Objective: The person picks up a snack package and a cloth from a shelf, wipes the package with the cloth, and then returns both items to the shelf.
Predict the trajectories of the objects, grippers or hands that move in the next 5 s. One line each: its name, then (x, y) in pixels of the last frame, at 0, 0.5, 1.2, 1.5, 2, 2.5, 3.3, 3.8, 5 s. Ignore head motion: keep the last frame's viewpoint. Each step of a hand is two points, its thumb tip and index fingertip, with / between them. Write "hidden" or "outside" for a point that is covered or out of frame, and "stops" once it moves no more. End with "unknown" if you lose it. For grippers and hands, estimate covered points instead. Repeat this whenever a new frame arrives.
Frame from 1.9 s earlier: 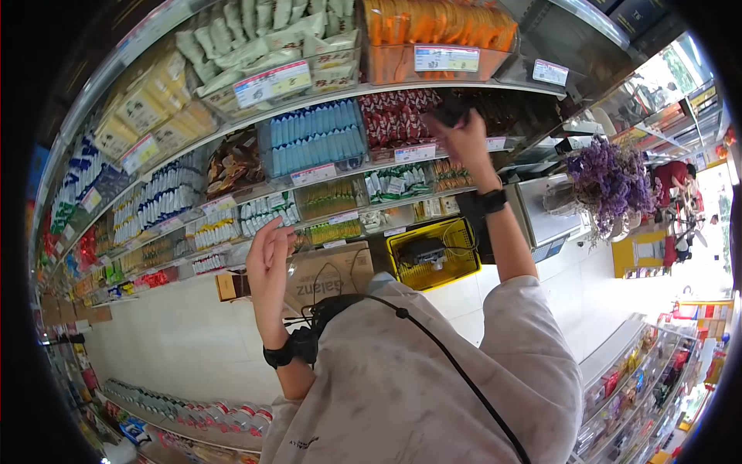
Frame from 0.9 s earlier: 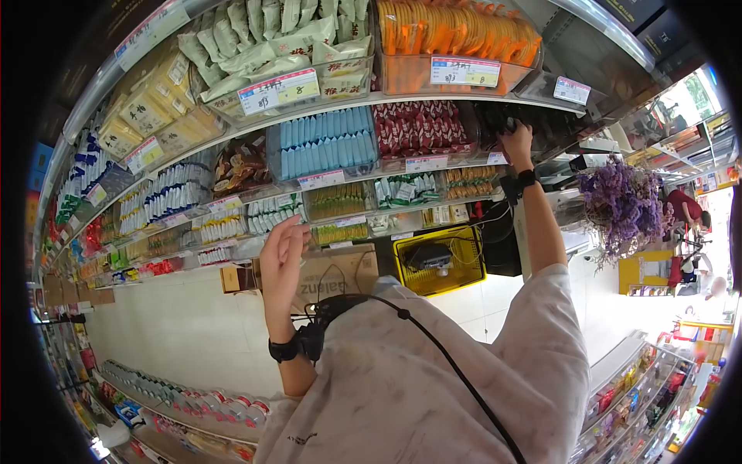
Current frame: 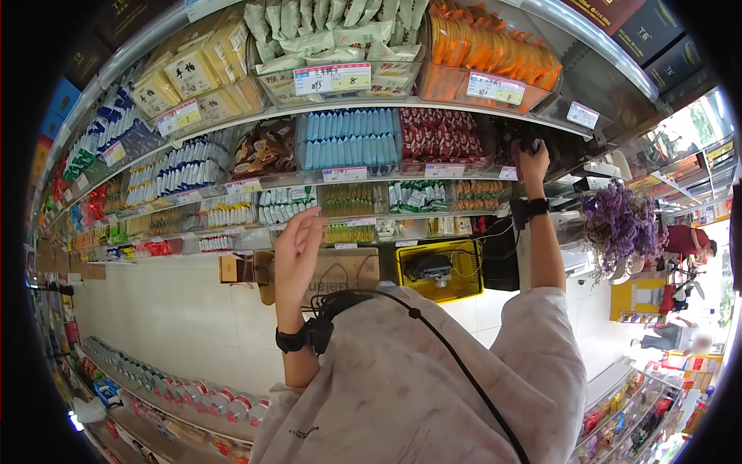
pink and black cloth: (525, 148) (457, 194) (349, 190) (359, 210) (360, 200) (329, 193) (355, 208) (357, 196) (336, 210)
brown snack packet: hidden (398, 177) (323, 198) (324, 211) (310, 193) (329, 224) (318, 208) (293, 204) (298, 207)
left hand: (318, 224)/(319, 210) (357, 213)/(366, 208) (329, 213)/(311, 189) (316, 219)/(300, 194) (321, 204)/(296, 178) (329, 215)/(327, 207) (301, 207)/(298, 187) (278, 208)/(265, 182) (285, 204)/(275, 185)
right hand: (523, 146)/(530, 142) (439, 187)/(449, 170) (322, 198)/(328, 200) (334, 224)/(345, 231) (335, 213)/(337, 195) (317, 194)/(313, 183) (330, 217)/(342, 227) (349, 198)/(356, 219) (315, 223)/(329, 229)

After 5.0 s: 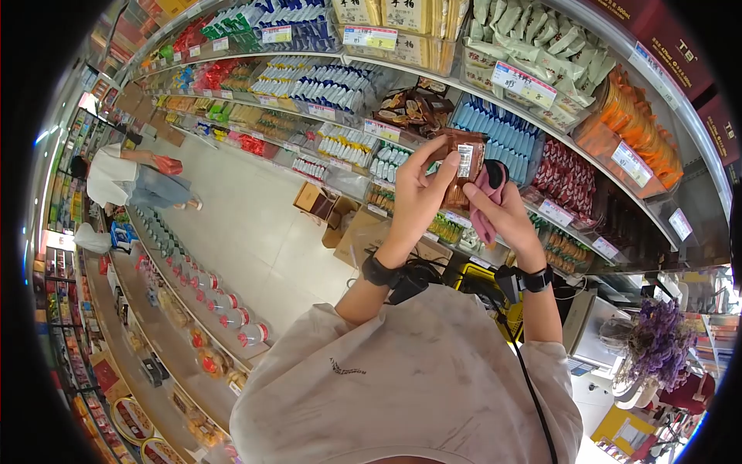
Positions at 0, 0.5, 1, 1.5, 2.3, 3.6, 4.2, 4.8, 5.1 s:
pink and black cloth: (490, 188) (504, 179) (526, 167) (505, 176) (442, 151) (623, 211) (625, 231) (559, 216) (543, 195)
brown snack packet: (461, 167) (457, 150) (455, 151) (471, 199) (410, 143) hidden hidden hidden hidden
brown snack packet: hidden hidden hidden hidden hidden hidden hidden (520, 191) (484, 182)
left hand: (456, 158)/(449, 138) (440, 151)/(432, 145) (443, 157)/(429, 139) (473, 194)/(472, 166) (375, 173)/(353, 150) (466, 174)/(469, 161) (465, 173)/(468, 163) (508, 191)/(508, 177) (475, 175)/(474, 157)
right hand: (469, 188)/(474, 200) (490, 170)/(486, 180) (521, 160)/(512, 164) (500, 173)/(488, 184) (423, 155)/(433, 166) (614, 211)/(621, 214) (622, 229)/(629, 230) (539, 213)/(544, 212) (533, 186)/(533, 184)

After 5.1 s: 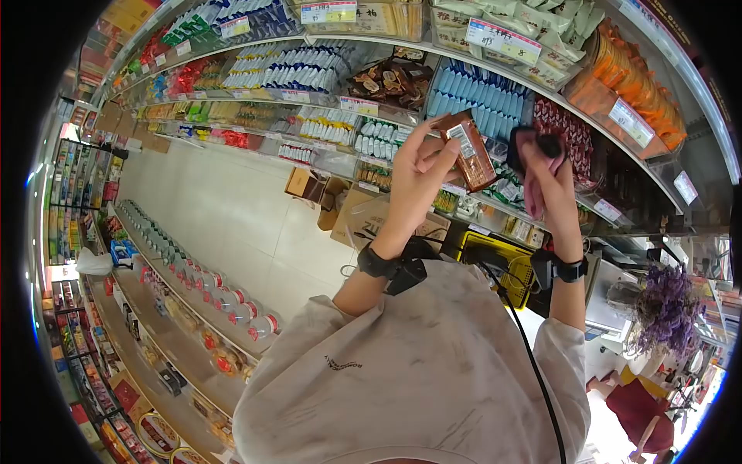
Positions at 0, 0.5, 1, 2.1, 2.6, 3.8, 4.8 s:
pink and black cloth: (536, 160) (484, 164) (511, 149) (486, 142) (500, 160) (521, 137) (452, 169)
brown snack packet: (467, 151) (453, 150) (476, 144) (456, 126) (457, 136) (498, 164) (411, 156)
left hand: (456, 145)/(454, 124) (447, 140)/(442, 117) (467, 141)/(457, 118) (447, 133)/(452, 111) (438, 125)/(444, 113) (502, 169)/(502, 142) (397, 146)/(395, 135)
right hand: (523, 151)/(523, 149) (468, 167)/(472, 151) (490, 139)/(491, 148) (458, 151)/(470, 121) (472, 157)/(477, 154) (522, 118)/(502, 146) (424, 174)/(420, 153)

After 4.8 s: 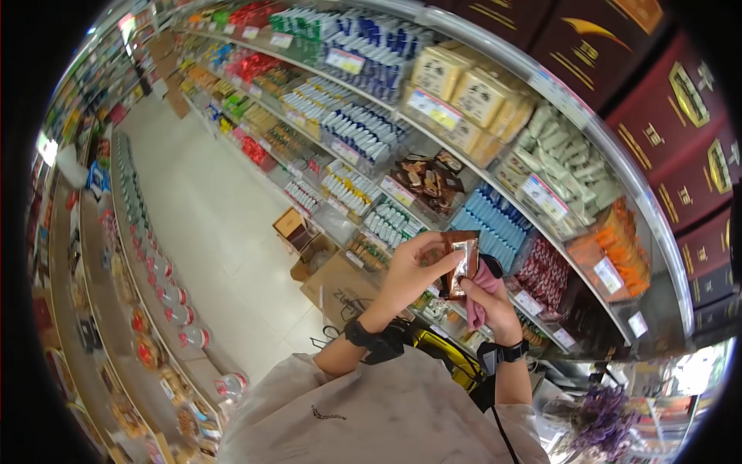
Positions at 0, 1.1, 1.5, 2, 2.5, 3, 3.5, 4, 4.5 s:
pink and black cloth: (483, 283) (568, 295) (576, 311) (573, 316) (561, 323) (528, 293) (498, 283) (522, 292) (519, 282)
brown snack packet: hidden hidden hidden hidden (543, 297) (471, 274) (475, 299) (499, 282) (491, 274)
left hand: (459, 255)/(456, 244) (491, 281)/(493, 267) (501, 277)/(501, 270) (487, 279)/(489, 270) (494, 296)/(490, 282) (473, 267)/(468, 256) (476, 296)/(479, 275) (497, 273)/(497, 255) (500, 277)/(501, 260)
right hand: (464, 281)/(460, 262) (557, 293)/(561, 293) (571, 313)/(579, 312) (570, 314)/(579, 313) (552, 313)/(549, 321) (512, 290)/(529, 275) (506, 267)/(488, 280) (521, 283)/(507, 290) (513, 286)/(517, 258)

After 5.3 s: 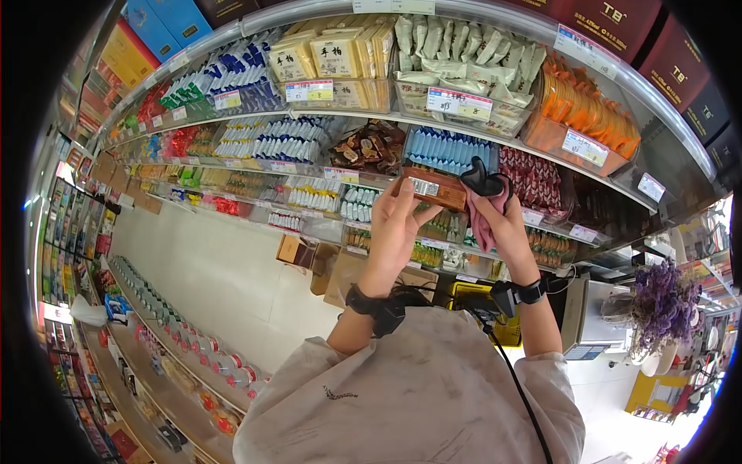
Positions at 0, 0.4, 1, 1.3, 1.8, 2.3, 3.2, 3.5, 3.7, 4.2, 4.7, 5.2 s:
pink and black cloth: (486, 195) (482, 202) (498, 180) (471, 198) (462, 203) (485, 185) (456, 221) (419, 202) (400, 165) (415, 209) (511, 231) (596, 206)
brown snack packet: (434, 189) (428, 186) (423, 186) (440, 197) (441, 187) (444, 207) (432, 198) (392, 196) (381, 149) hidden hidden hidden
left hand: (408, 182)/(423, 174) (412, 186)/(418, 173) (418, 193)/(416, 179) (440, 202)/(432, 177) (458, 206)/(440, 175) (445, 205)/(443, 197) (431, 203)/(427, 190) (373, 215)/(358, 199) (354, 230)/(342, 212) (400, 221)/(387, 207) (491, 230)/(489, 222) (473, 203)/(472, 216)
right hand: (476, 197)/(472, 194) (464, 206)/(466, 204) (500, 174)/(500, 174) (456, 209)/(455, 209) (452, 215)/(457, 194) (484, 176)/(496, 151) (440, 219)/(438, 209) (403, 204)/(402, 194) (385, 153)/(382, 151) (418, 198)/(410, 197) (510, 237)/(509, 233) (592, 214)/(601, 210)

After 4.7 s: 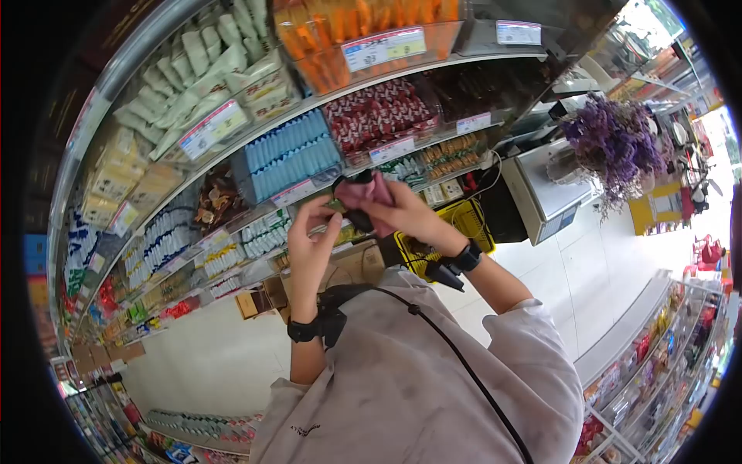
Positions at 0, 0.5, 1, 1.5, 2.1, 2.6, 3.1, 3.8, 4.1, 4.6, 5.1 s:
pink and black cloth: (363, 197) (472, 87) (472, 91) (464, 94) (326, 271) (244, 266) (288, 204) (264, 203) (261, 216) (263, 222) (277, 192)
brown snack packet: hidden hidden hidden hidden (281, 239) (281, 277) (270, 258) (260, 223) (259, 220) (253, 231) (249, 240)
left hand: (338, 215)/(334, 206) (292, 211)/(308, 217) (289, 230)/(302, 230) (285, 240)/(298, 239) (268, 226)/(273, 220) (241, 258)/(264, 238) (258, 246)/(260, 235) (252, 220)/(256, 208) (244, 216)/(243, 202) (234, 227)/(237, 221) (223, 250)/(234, 232)
right hand: (363, 206)/(365, 198) (472, 97)/(481, 87) (478, 99)/(478, 86) (470, 107)/(467, 92) (339, 263)/(305, 258) (250, 269)/(236, 249) (291, 186)/(297, 212) (269, 200)/(263, 208) (256, 221)/(256, 210) (261, 227)/(257, 212) (277, 196)/(270, 195)

